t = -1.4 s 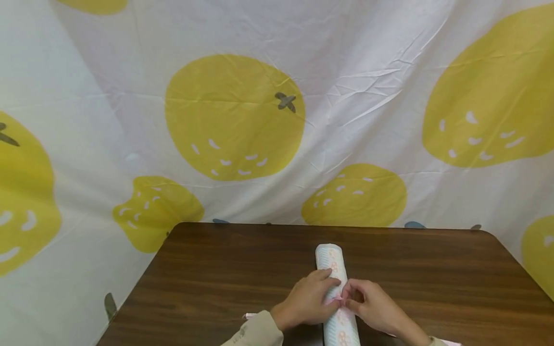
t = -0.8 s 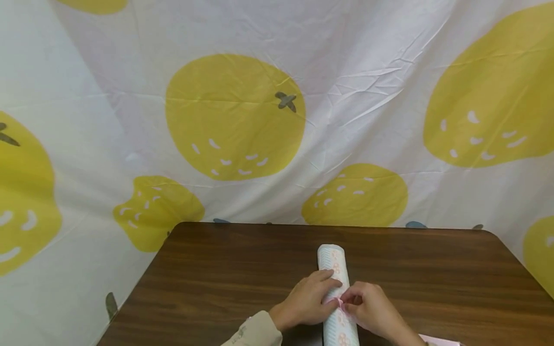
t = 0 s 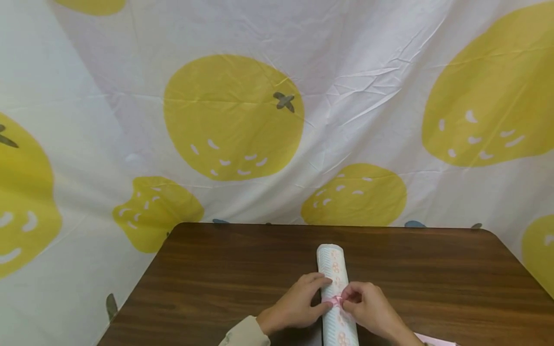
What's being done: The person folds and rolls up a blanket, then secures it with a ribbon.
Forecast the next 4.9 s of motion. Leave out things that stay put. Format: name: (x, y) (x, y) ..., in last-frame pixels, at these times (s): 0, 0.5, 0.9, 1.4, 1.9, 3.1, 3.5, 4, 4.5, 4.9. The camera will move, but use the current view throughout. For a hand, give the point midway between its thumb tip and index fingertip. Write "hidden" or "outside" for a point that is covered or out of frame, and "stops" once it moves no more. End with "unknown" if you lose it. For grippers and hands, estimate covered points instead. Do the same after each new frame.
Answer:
left hand: (332, 285) (323, 291) (321, 298) (318, 300) (319, 300) (317, 300) (317, 300) (317, 296) (312, 293) (307, 295)
right hand: (341, 295) (339, 294) (338, 291) (338, 284) (341, 284) (354, 293) (366, 298) (367, 293) (380, 295) (381, 306)

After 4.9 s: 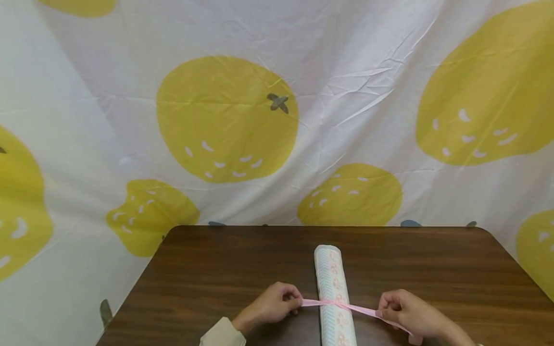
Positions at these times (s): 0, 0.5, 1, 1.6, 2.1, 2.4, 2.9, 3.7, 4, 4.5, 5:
left hand: (304, 297) (302, 298) (307, 308) (321, 293) (326, 290) (326, 290) (324, 289) (325, 289) (323, 288) (326, 286) (323, 277)
right hand: (378, 307) (376, 310) (375, 312) (375, 312) (375, 312) (376, 306) (357, 278) (323, 255) (323, 261) (327, 282) (326, 288)

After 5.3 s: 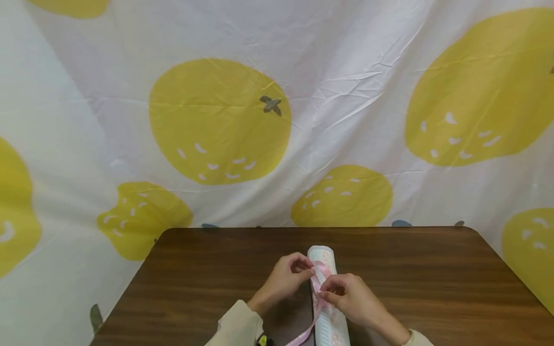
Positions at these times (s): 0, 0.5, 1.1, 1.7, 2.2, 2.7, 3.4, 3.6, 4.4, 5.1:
pink satin ribbon: (321, 294) (322, 295) (319, 298) (329, 310) (330, 308) (326, 305) (328, 307) (323, 310) (328, 303) (326, 304)
left hand: (315, 263) (313, 259) (301, 282) (334, 310) (349, 330) (320, 292) (325, 281) (323, 281) (330, 294) (324, 295)
right hand: (320, 289) (321, 289) (322, 285) (322, 284) (323, 286) (323, 285) (322, 286) (324, 299) (332, 298) (324, 292)

